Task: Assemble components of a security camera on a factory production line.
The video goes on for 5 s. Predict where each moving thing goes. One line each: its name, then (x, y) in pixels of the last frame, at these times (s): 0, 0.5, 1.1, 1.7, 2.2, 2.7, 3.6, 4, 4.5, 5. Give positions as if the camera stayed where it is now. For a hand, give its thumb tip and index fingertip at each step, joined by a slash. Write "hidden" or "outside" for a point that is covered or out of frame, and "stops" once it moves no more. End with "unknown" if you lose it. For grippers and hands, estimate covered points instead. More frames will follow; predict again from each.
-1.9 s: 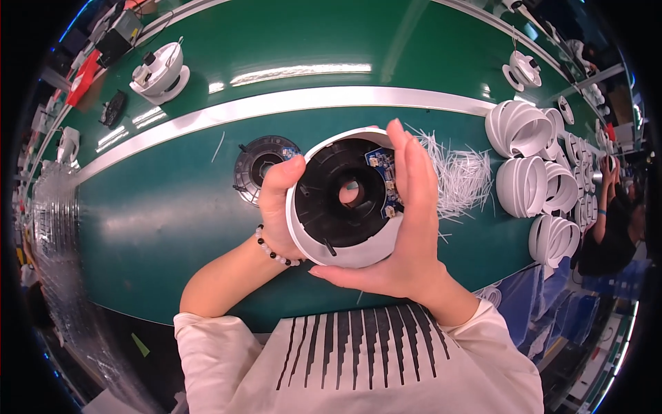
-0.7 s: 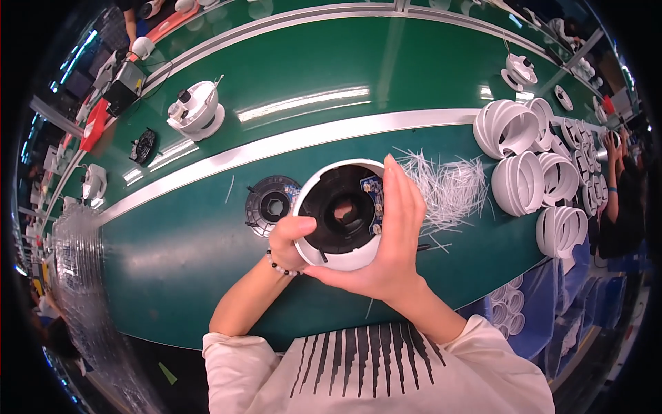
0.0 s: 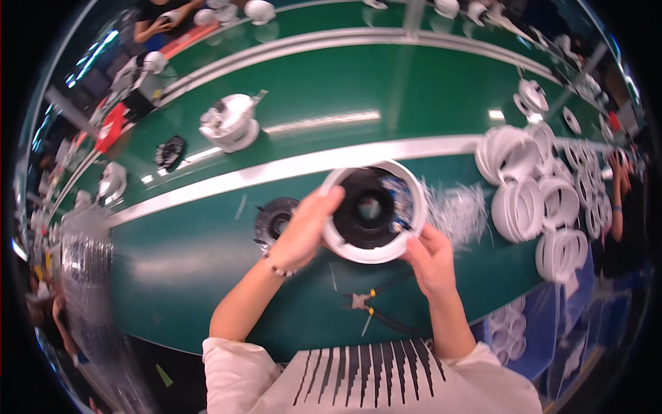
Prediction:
black disc with circuit board: (369, 208) (350, 107) (464, 108) stops
white plastic ring: (372, 211) (352, 107) (465, 108) stops
white camera body: (230, 122) (230, 122) (230, 122) (275, 105) (313, 148) (325, 163) (353, 165) (367, 166) (386, 108) (392, 85)
black and yellow cutting pliers: (372, 303) (372, 303) (372, 298) (400, 252) (380, 210) (385, 219) (404, 221) (412, 231) (429, 315) (378, 303)
left hand: (341, 187)/(360, 188) (335, 95)/(345, 110) (252, 131)/(224, 108) (275, 140)/(250, 117) (290, 176)/(267, 141) (302, 190)/(288, 146) (314, 188)/(314, 144) (336, 182)/(335, 140) (369, 129)/(347, 115) (343, 123)/(337, 111)
right hand: (407, 241)/(403, 216) (383, 346)/(375, 298) (396, 322)/(389, 288) (457, 280)/(386, 263) (420, 234)/(377, 224) (416, 263)/(384, 233) (429, 260)/(404, 237) (428, 270)/(410, 240) (442, 349)/(412, 314) (391, 330)/(374, 303)

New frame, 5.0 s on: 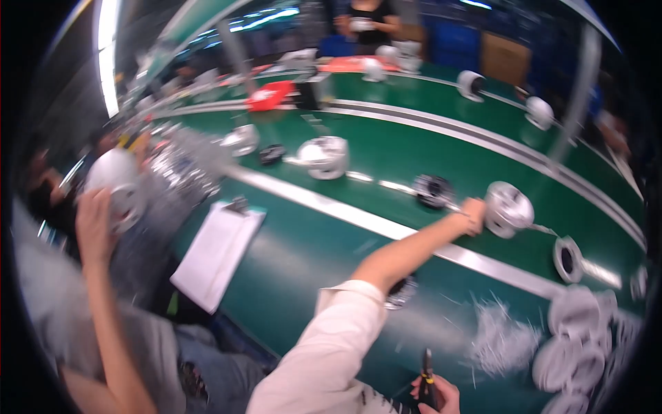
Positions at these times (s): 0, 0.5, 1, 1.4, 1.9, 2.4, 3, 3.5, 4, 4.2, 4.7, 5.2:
black and yellow cutting pliers: (427, 379) (415, 360) (394, 362) (386, 358) (386, 358) (386, 358) (386, 358) (386, 358) (465, 335) (491, 254) (486, 242) (500, 248)
black disc with circuit board: (432, 191) (438, 200) (464, 222) (456, 238) (465, 231) (462, 253) (425, 283) stops
white camera body: (325, 156) (325, 156) (325, 156) (325, 156) (325, 156) (325, 156) (325, 156) (399, 178) (419, 195) (440, 231) (452, 249) (467, 253)
left hand: (475, 228)/(475, 216) (444, 194)/(442, 175) (478, 207)/(477, 202) (463, 213)/(472, 218) (431, 211)/(439, 199) (438, 245)/(447, 231) (424, 257)/(419, 251) (403, 184)/(408, 188) (399, 217)/(406, 188) (410, 247)/(426, 215) (418, 262)/(435, 227) (435, 266)/(450, 233)
right hand: (420, 403)/(423, 377) (411, 391)/(409, 366) (404, 385)/(407, 356) (358, 412)/(354, 393) outside outside (428, 395)/(430, 373) (395, 397)/(408, 355) (468, 350)/(484, 328) (502, 286)/(518, 255) (501, 274)/(513, 241) (509, 280)/(522, 254)

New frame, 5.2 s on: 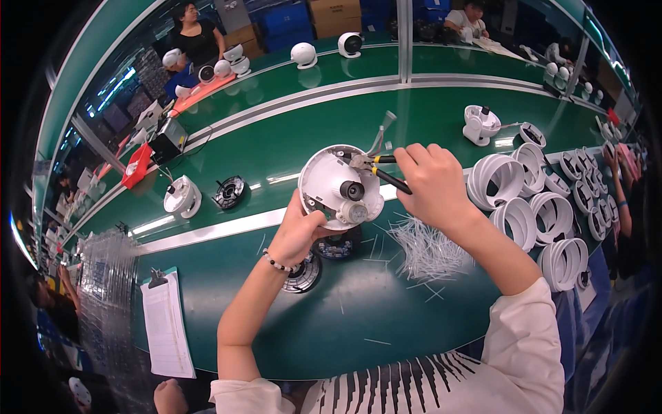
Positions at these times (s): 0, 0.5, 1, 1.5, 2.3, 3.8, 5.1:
black and yellow cutting pliers: (376, 165) (497, 213) (461, 247) (453, 249) (444, 226) (382, 202) (394, 211)
white camera body: (340, 187) (340, 142) (486, 131) stops
black disc with circuit board: (230, 191) (230, 191) (230, 191) (243, 209) (243, 245) stops
white camera body: (182, 196) (182, 196) (182, 196) (182, 196) (213, 177) (332, 178) (339, 186)
left hand: (327, 220)/(326, 183) (341, 178)/(320, 141) (323, 154)/(318, 158) (261, 217)/(255, 203) (231, 183)/(231, 176) (318, 223)/(316, 196) (325, 231)/(323, 201)
right hand: (409, 187)/(403, 155) (475, 227)/(492, 204) (452, 257)/(462, 232) (446, 259)/(454, 234) (445, 251)/(437, 230) (401, 211)/(375, 232) (412, 218)/(392, 238)

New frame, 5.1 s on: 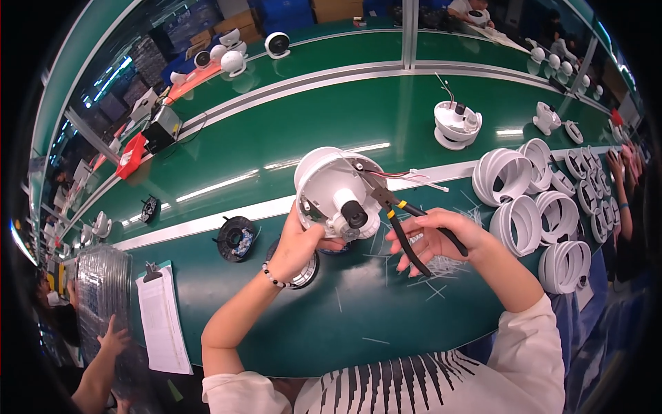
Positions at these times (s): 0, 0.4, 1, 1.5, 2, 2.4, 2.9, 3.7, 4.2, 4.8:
black and yellow cutting pliers: (397, 209) (401, 204) (433, 275) (390, 306) stops
black disc with circuit board: (333, 243) (333, 243) (333, 243) (333, 243) (337, 228) (348, 205) (326, 209) (374, 231) (363, 246) (358, 250)
white camera body: (338, 194) (357, 198) (361, 138) (361, 132) (429, 119) stops
white plastic ring: hidden hidden (518, 225) (518, 225) (520, 224) (522, 209) (408, 297) (402, 238) (365, 248) (357, 250)
left hand: (322, 226)/(321, 194) (325, 232)/(325, 197) (324, 179)/(311, 146) (326, 141)/(328, 142) (340, 209)/(339, 191) (328, 194)/(329, 191) (304, 204)/(308, 190) (354, 232)/(354, 215) (335, 217)/(369, 211) (322, 224)/(367, 217)
right hand: (416, 217)/(394, 237) (415, 215)/(396, 233) (450, 291)/(413, 300) (396, 325)/(402, 297) (506, 224)/(515, 226) (514, 260)/(518, 254) (412, 324)/(428, 276) (384, 284)/(442, 200) (362, 292)/(386, 205) (357, 296)/(371, 212)

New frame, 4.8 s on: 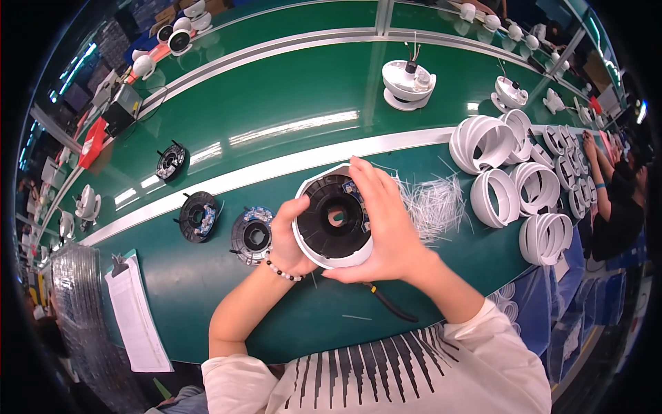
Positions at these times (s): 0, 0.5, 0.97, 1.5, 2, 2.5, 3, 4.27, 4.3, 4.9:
black disc with circuit board: (336, 216) (295, 145) (324, 127) stops
white plastic ring: (335, 217) (294, 143) (325, 126) stops
black disc with circuit board: (172, 161) (172, 161) (172, 161) (202, 149) (245, 135) (272, 145) (291, 142) (331, 176) (340, 181) (345, 196)
white plastic ring: (496, 198) (489, 187) (498, 202) (348, 267) (343, 277) (352, 272) (360, 270) (408, 196) (397, 194) (346, 202)
left hand: (295, 188)/(344, 180) (275, 121)/(292, 122) (269, 107)/(266, 111) (206, 137)/(197, 132) (235, 136)/(237, 125) (268, 153)/(277, 130) (281, 168)/(279, 134) (322, 204)/(319, 157) (330, 209)/(328, 161) (309, 173)/(349, 169)
right hand: (338, 269)/(350, 172) (475, 200)/(491, 181) (522, 213)/(525, 214) (392, 293)/(389, 283) (351, 317)/(341, 252) (374, 310)/(349, 246) (353, 312)/(367, 242) (378, 256)/(435, 179) (371, 244)/(427, 169) (337, 259)/(371, 156)

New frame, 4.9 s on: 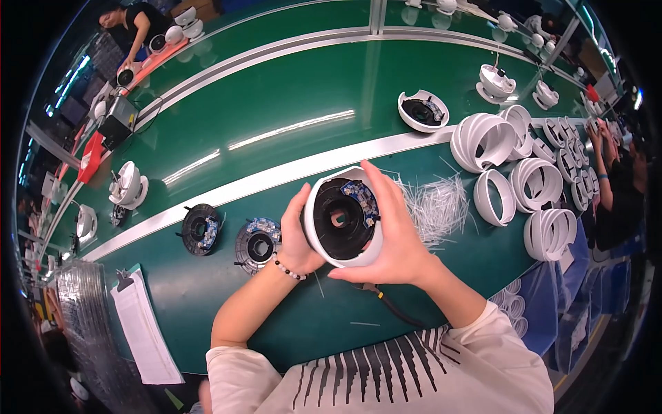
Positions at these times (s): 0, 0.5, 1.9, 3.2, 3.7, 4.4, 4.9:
black disc with circuit board: (260, 246) (260, 246) (260, 246) (296, 239) (304, 231) (286, 202) (293, 226)
black disc with circuit board: (340, 218) (341, 224) (298, 139) stops
white plastic ring: (343, 218) (340, 223) (298, 138) stops
white plastic ring: (494, 198) (494, 198) (493, 196) (351, 288) (346, 287) (413, 229) (371, 235)
left hand: (305, 185)/(346, 179) (293, 187)/(350, 184) (267, 134)/(259, 137) (303, 218)/(306, 205) (290, 234)/(272, 224) (277, 220)/(263, 188) (289, 247)/(271, 199)
right hand: (338, 271)/(368, 166) (345, 271)/(358, 170) (488, 217)/(496, 212) (346, 330)/(339, 319) (344, 324)/(348, 254) (416, 269)/(430, 195) (365, 287)/(399, 190)

